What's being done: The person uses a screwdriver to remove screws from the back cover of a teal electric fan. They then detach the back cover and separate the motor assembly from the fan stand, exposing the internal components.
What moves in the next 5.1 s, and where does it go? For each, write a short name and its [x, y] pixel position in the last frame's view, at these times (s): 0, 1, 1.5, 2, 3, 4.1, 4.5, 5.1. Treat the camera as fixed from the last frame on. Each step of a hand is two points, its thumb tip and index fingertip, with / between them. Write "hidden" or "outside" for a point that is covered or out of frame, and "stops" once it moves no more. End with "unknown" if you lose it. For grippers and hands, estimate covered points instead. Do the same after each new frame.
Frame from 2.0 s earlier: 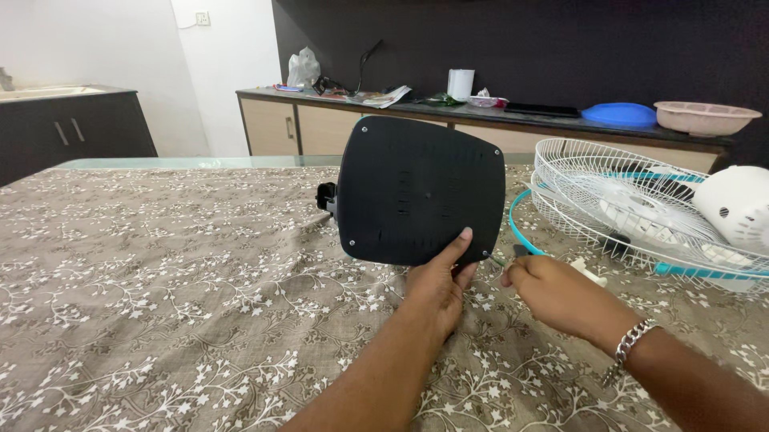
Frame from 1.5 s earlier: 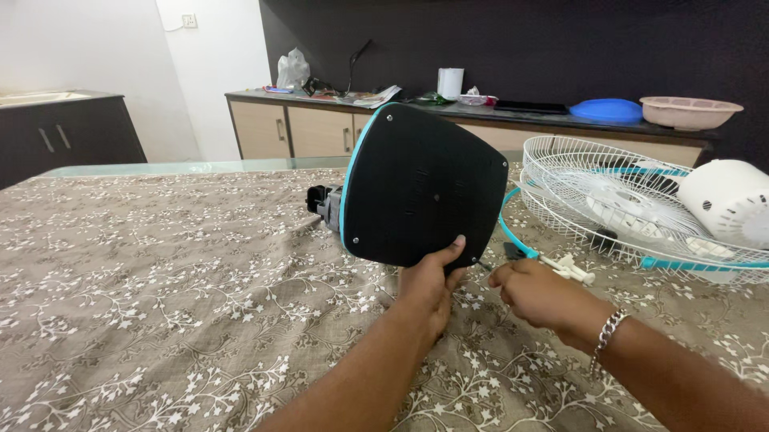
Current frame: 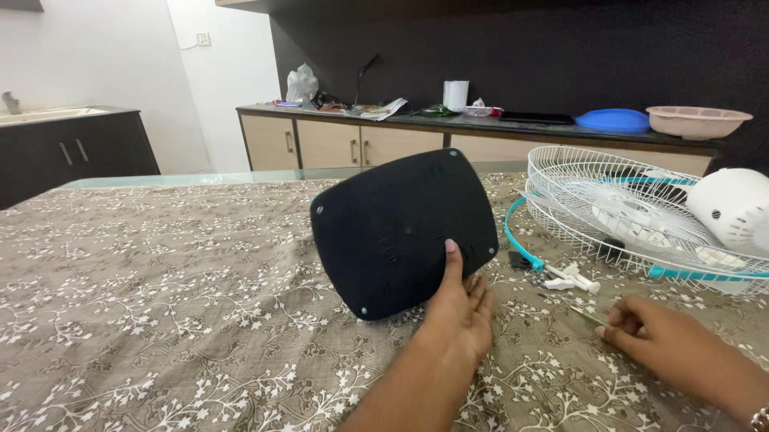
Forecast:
teal fan stand with black base plate: [404, 233] [417, 251] [320, 279] [229, 287] [194, 271] stops
metal fan motor with black gearbox: [319, 214] [319, 214] [319, 214] [319, 214] [346, 184] [355, 194] [364, 215] [371, 224]
white plastic neck joint: hidden hidden hidden hidden hidden [390, 215] [394, 240] [401, 271]
left hand: [452, 243]/[468, 271] [340, 215]/[312, 212] [211, 199]/[248, 243] [109, 187]/[144, 225] [363, 182]/[341, 177] [367, 204]/[340, 189] [374, 226]/[357, 206] [377, 251]/[368, 214]
right hand: [603, 333]/[623, 332] [465, 243]/[474, 203] [411, 291]/[410, 249] [411, 230]/[409, 228] [366, 244]/[370, 257] [388, 233]/[387, 196] [392, 266]/[401, 220] [383, 292]/[416, 253]

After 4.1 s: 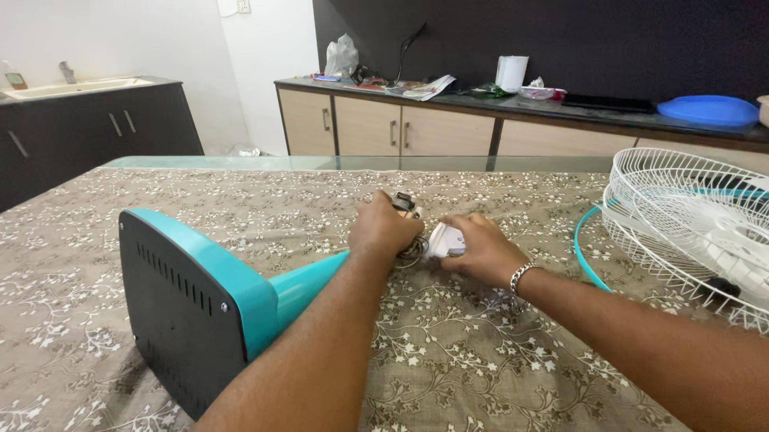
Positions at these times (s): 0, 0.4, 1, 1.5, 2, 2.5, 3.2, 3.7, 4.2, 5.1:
teal fan stand with black base plate: [222, 306] [222, 306] [222, 306] [222, 306] [222, 306] [217, 348] [214, 314] [178, 310] stops
metal fan motor with black gearbox: [406, 218] [419, 251] [436, 280] [437, 296] outside stops
white plastic neck joint: [446, 241] [455, 283] [467, 333] [465, 349] [480, 344] [487, 345] [442, 365] [447, 339] [453, 312] [446, 318]
left hand: [419, 228]/[386, 205] [429, 261]/[407, 230] [436, 303]/[424, 249] [441, 297]/[415, 241] [350, 341]/[317, 300] [229, 369]/[196, 303] [188, 285]/[175, 232] [508, 401]/[478, 344] [477, 327]/[457, 302] [471, 333]/[451, 305]
right hand: [442, 265]/[443, 217] [451, 319]/[463, 256] [444, 366]/[484, 306] [450, 388]/[484, 315] [470, 377]/[499, 321] [482, 376]/[503, 319] [482, 402]/[476, 362] [510, 344]/[521, 312] [494, 329]/[522, 299] [490, 339]/[523, 304]

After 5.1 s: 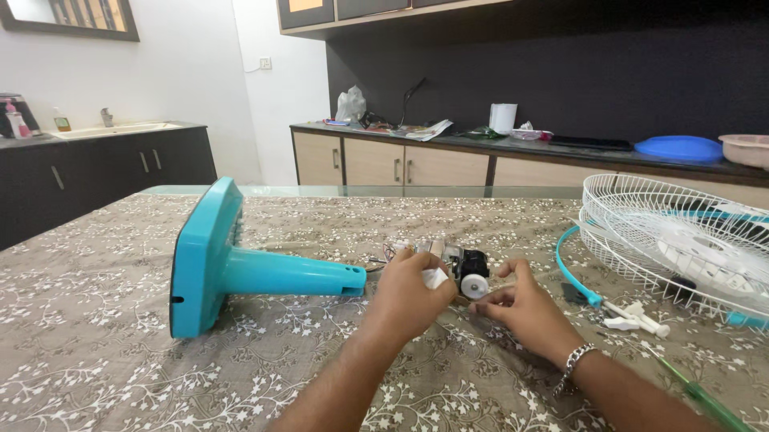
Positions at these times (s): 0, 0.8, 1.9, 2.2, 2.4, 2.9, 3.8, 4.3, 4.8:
metal fan motor with black gearbox: [454, 265] [459, 264] [467, 261] stops
white plastic neck joint: [434, 278] hidden [455, 335] [454, 337] [455, 336] [456, 336] [439, 320] stops
left hand: [452, 287]/[438, 271] [470, 310]/[461, 298] [475, 295]/[473, 286] [473, 294]/[471, 288] [475, 294]/[472, 288] [478, 294]/[473, 286] [464, 295]/[468, 288] [461, 294]/[472, 285] [457, 298]/[467, 285]
right hand: [472, 306]/[500, 278] [485, 299]/[500, 289] [595, 308]/[588, 309] [587, 316]/[588, 313] [586, 316]/[589, 311] [590, 311]/[592, 310] [496, 298]/[490, 296] [500, 281]/[496, 282] [484, 293]/[485, 293]

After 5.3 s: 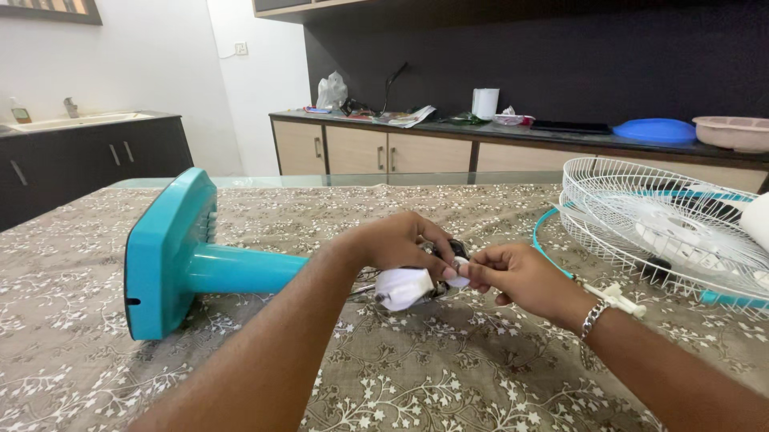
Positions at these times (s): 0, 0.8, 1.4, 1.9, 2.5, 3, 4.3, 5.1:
metal fan motor with black gearbox: [442, 258] [437, 240] [442, 242] [433, 245] [433, 239] stops
white plastic neck joint: [404, 288] [416, 276] [414, 276] [422, 287] [417, 281] [423, 281] [423, 273] [423, 274]
left hand: [444, 279]/[450, 263] [448, 273]/[443, 247] [440, 267]/[441, 254] [448, 270]/[454, 255] [453, 263]/[459, 236] [448, 264]/[460, 236] [448, 258]/[455, 230] [448, 258]/[455, 231]
right hand: [467, 268]/[471, 285] [472, 249]/[463, 266] [466, 249]/[462, 271] [474, 248]/[467, 254] [470, 245]/[464, 253] [480, 239]/[470, 242] [463, 241]/[458, 246] [453, 248]/[456, 237]

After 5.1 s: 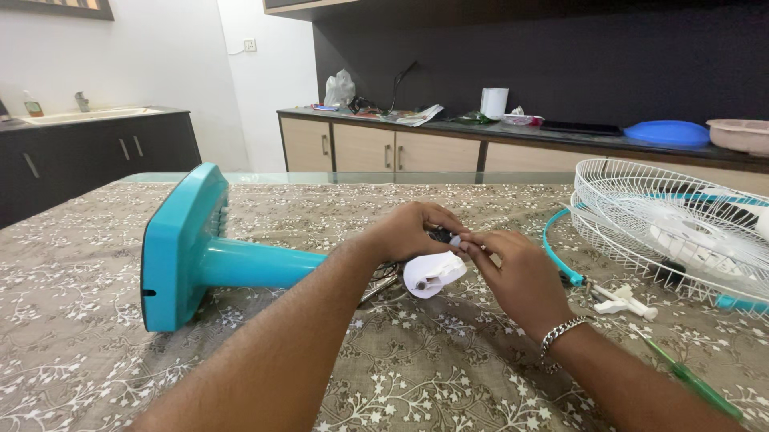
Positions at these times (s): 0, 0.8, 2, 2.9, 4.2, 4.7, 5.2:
green-handled screwdriver: [682, 372] [682, 372] [682, 372] [682, 372] [672, 296] [508, 203] [507, 242]
right hand: [463, 249]/[466, 238] [460, 251]/[479, 253] [466, 257]/[467, 238] [463, 255]/[477, 244] [670, 309]/[662, 310] [503, 201]/[501, 201] [497, 240]/[509, 229]

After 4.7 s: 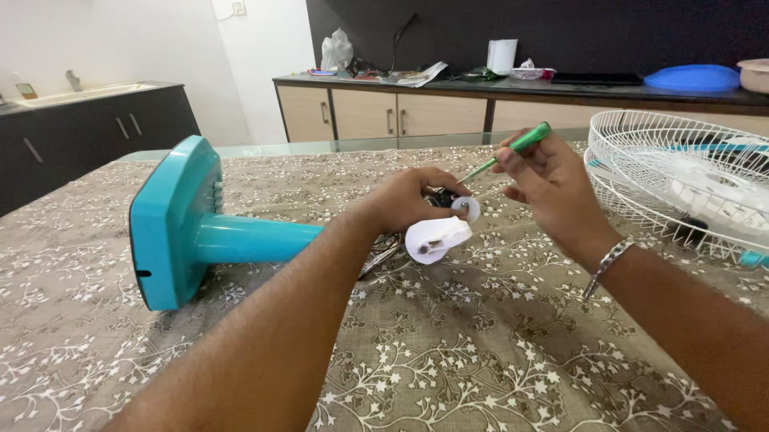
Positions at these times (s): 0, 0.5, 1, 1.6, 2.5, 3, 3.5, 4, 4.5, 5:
green-handled screwdriver: [511, 149] [510, 193] [499, 189] [494, 184] [490, 190] [491, 185] [491, 190] [474, 196] [490, 185] [489, 187]
right hand: [506, 154]/[504, 154] [500, 197]/[512, 184] [487, 205]/[494, 174] [491, 189]/[492, 152] [483, 199]/[485, 163] [494, 191]/[490, 159] [490, 196]/[484, 171] [480, 208]/[473, 179] [487, 196]/[485, 172] [487, 197]/[482, 168]

